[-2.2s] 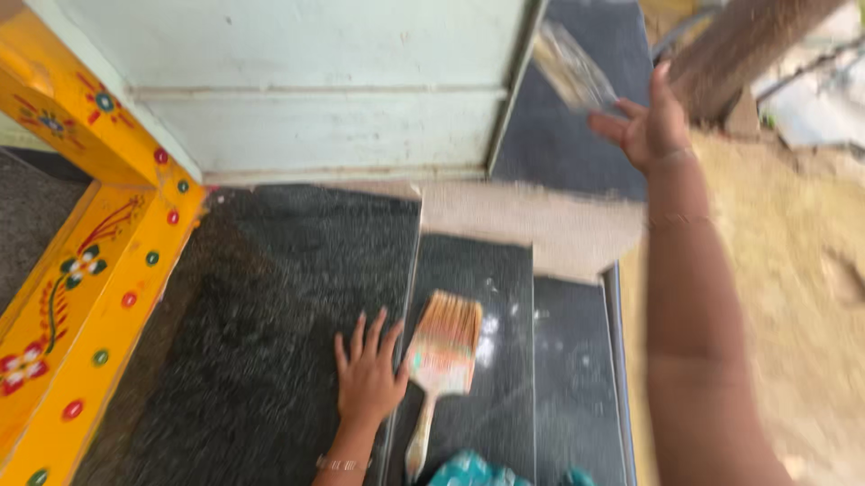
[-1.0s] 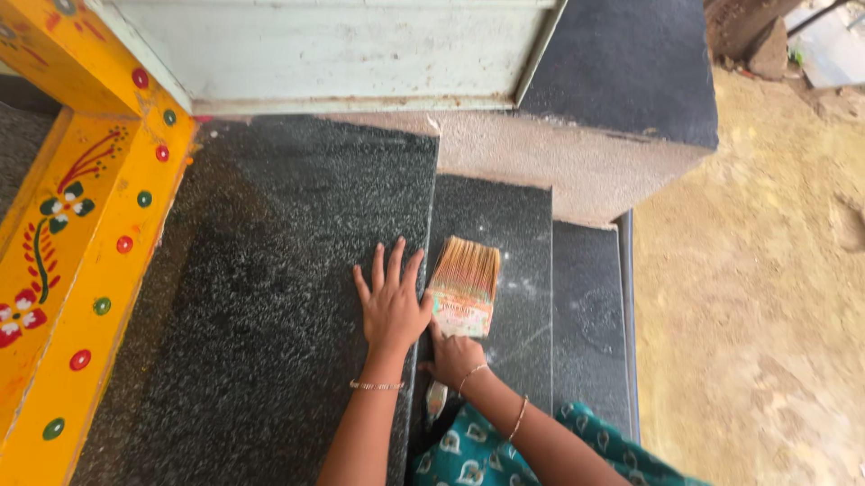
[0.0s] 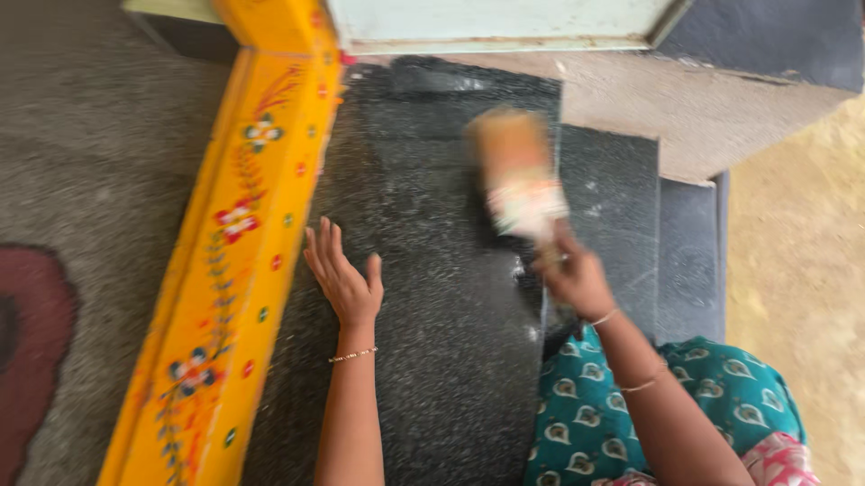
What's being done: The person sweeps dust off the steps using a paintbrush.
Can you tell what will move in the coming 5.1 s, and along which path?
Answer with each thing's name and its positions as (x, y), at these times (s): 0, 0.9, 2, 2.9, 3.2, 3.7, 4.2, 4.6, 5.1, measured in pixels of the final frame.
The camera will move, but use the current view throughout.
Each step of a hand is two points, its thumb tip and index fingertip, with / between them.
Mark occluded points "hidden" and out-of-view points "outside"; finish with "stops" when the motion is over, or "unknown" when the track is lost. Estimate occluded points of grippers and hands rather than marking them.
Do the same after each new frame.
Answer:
wide paintbrush with wooden handle: (526, 203) (380, 248) (477, 426) outside outside outside outside (424, 309) outside
left hand: (369, 245)/(333, 222) (376, 277)/(332, 247) (301, 407)/(293, 376) outside outside outside outside outside outside
right hand: (542, 256)/(547, 225) (421, 288)/(418, 241) (553, 433)/(511, 387) outside outside outside outside (488, 338)/(473, 311) outside

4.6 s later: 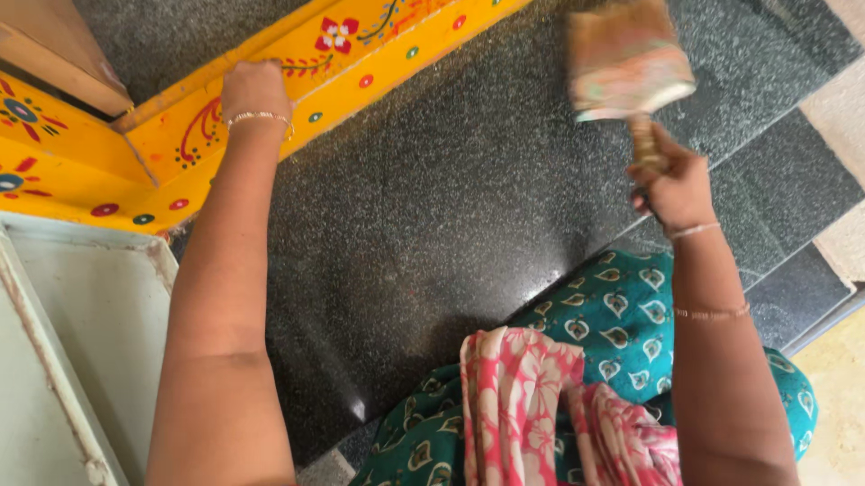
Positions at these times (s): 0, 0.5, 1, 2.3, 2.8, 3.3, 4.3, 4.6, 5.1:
wide paintbrush with wooden handle: (631, 84) (405, 251) (568, 156) (526, 187) (635, 139) (636, 33) outside (707, 142) (821, 197)
left hand: (288, 103)/(274, 72) (281, 85)/(266, 71) (277, 83)/(249, 63) (577, 84)/(571, 74) (579, 114)/(559, 65) (613, 110)/(591, 60) (619, 105)/(601, 55) (617, 107)/(605, 57) (608, 144)/(600, 98)
right hand: (628, 173)/(632, 149) (492, 292)/(494, 268) (629, 243)/(652, 226) (593, 246)/(593, 227) (665, 218)/(673, 205) (652, 96)/(665, 88) (837, 209)/outside (707, 219)/(723, 207) (788, 256)/(802, 249)

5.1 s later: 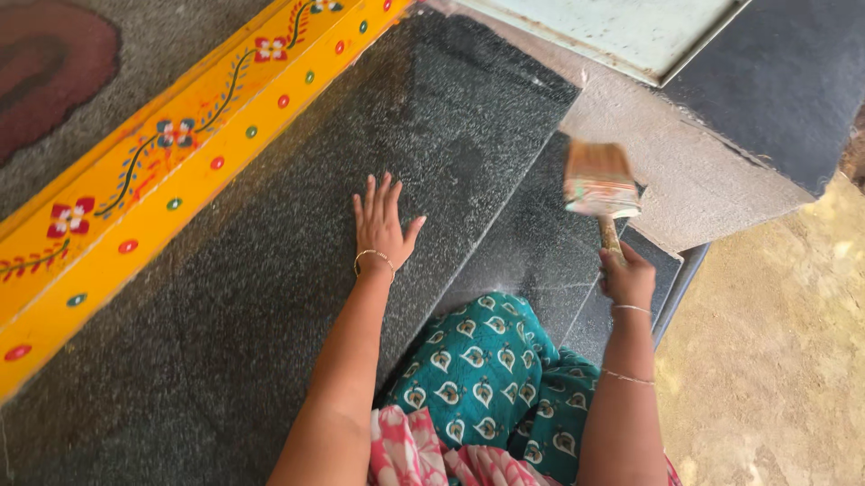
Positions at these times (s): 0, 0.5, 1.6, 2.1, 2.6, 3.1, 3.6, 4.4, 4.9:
wide paintbrush with wooden handle: (601, 194) (545, 238) (564, 225) (548, 242) (568, 223) (551, 234) (547, 229) (545, 229) (553, 223)
left hand: (421, 216)/(396, 182) (426, 223)/(402, 189) (460, 251)/(447, 209) (478, 252)/(469, 208) (479, 251)/(467, 210) (487, 249)/(476, 208) (487, 243)/(477, 203) (492, 245)/(482, 208) (496, 239)/(487, 200)
right hand: (602, 250)/(611, 238) (571, 279)/(578, 265) (586, 264)/(593, 257) (589, 281)/(589, 271) (590, 271)/(599, 259) (574, 276)/(580, 265) (571, 269)/(577, 257) (559, 270)/(565, 257) (590, 254)/(592, 244)

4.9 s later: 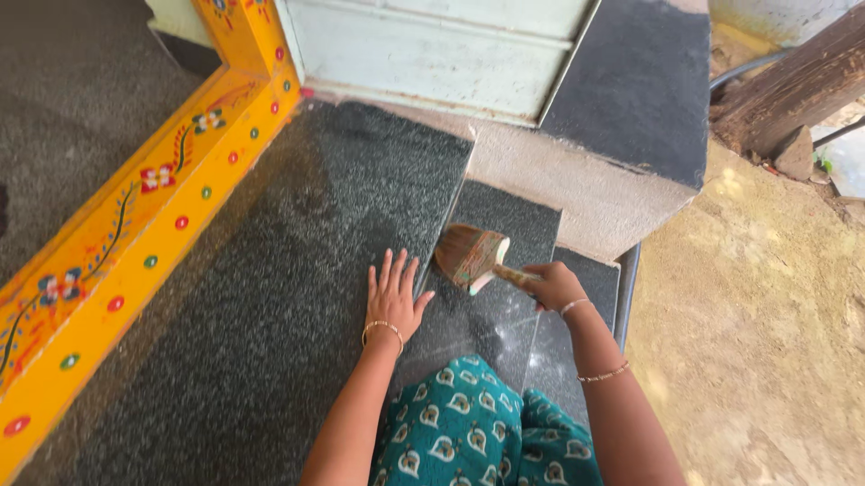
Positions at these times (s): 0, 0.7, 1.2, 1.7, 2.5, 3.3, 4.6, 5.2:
wide paintbrush with wooden handle: (482, 262) (488, 253) (494, 192) (535, 206) (507, 211) (590, 240) (565, 191) (495, 203)
left hand: (431, 291)/(414, 257) (437, 288)/(420, 255) (440, 280)/(422, 249) (441, 274)/(424, 246) (440, 276)/(425, 246) (439, 272)/(424, 243) stops
right hand: (522, 282)/(523, 271) (522, 286)/(517, 274) (511, 237)/(511, 216) (559, 236)/(565, 236) (527, 253)/(522, 228) (596, 257)/(601, 259) (596, 187)/(615, 187) (543, 190)/(546, 186)

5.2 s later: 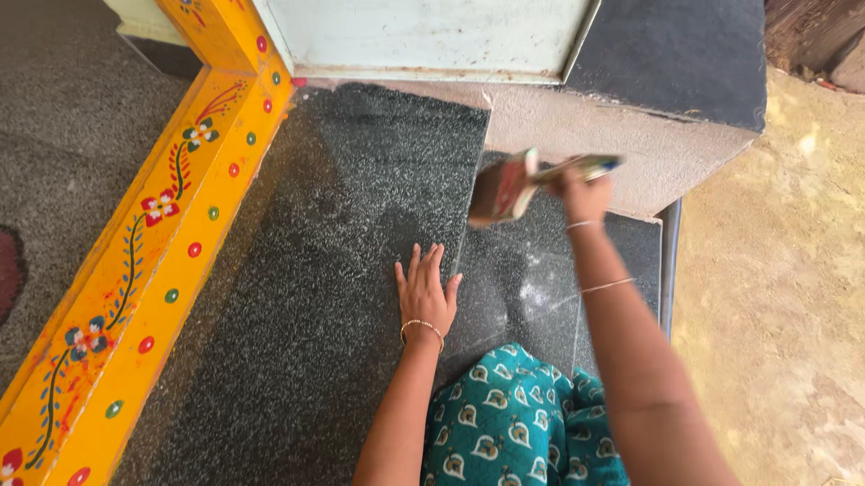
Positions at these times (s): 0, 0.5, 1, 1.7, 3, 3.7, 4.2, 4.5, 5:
wide paintbrush with wooden handle: (515, 185) (620, 202) (514, 212) (638, 249) (500, 298) (610, 331) (523, 357) (608, 368) (475, 403)
right hand: (568, 166)/(571, 160) (650, 163)/(668, 161) (570, 195)/(575, 187) (652, 228)/(668, 225) (547, 299)/(556, 287) (646, 330)/(660, 325) (558, 351)/(566, 334) (605, 346)/(621, 338) (500, 424)/(515, 386)

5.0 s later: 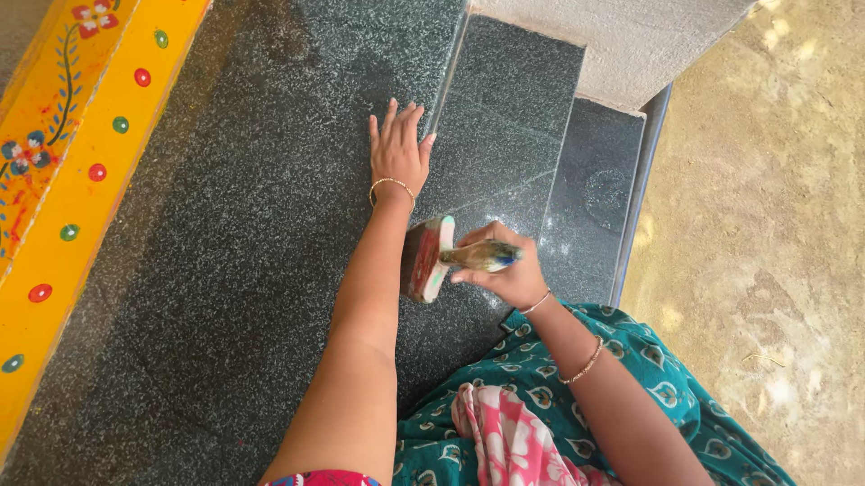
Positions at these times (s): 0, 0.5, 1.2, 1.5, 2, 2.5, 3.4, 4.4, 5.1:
wide paintbrush with wooden handle: (435, 258) (502, 271) (425, 306) (454, 224) (467, 148) (499, 122) (553, 62) (495, 61) (384, 188)
left hand: (430, 134)/(418, 107) (430, 130)/(418, 105) (427, 145)/(416, 120) (425, 153)/(413, 128) (421, 185)/(410, 161) (394, 186)/(377, 162) (406, 154)/(390, 125) (377, 152)/(357, 128) (478, 176)/(466, 145)
right hand: (458, 276)/(476, 245) (506, 280)/(516, 255) (460, 308)/(459, 283) (479, 246)/(487, 224) (518, 137)/(518, 125) (547, 120)/(544, 107) (531, 129)/(551, 100) (512, 141)/(523, 110) (472, 209)/(457, 190)

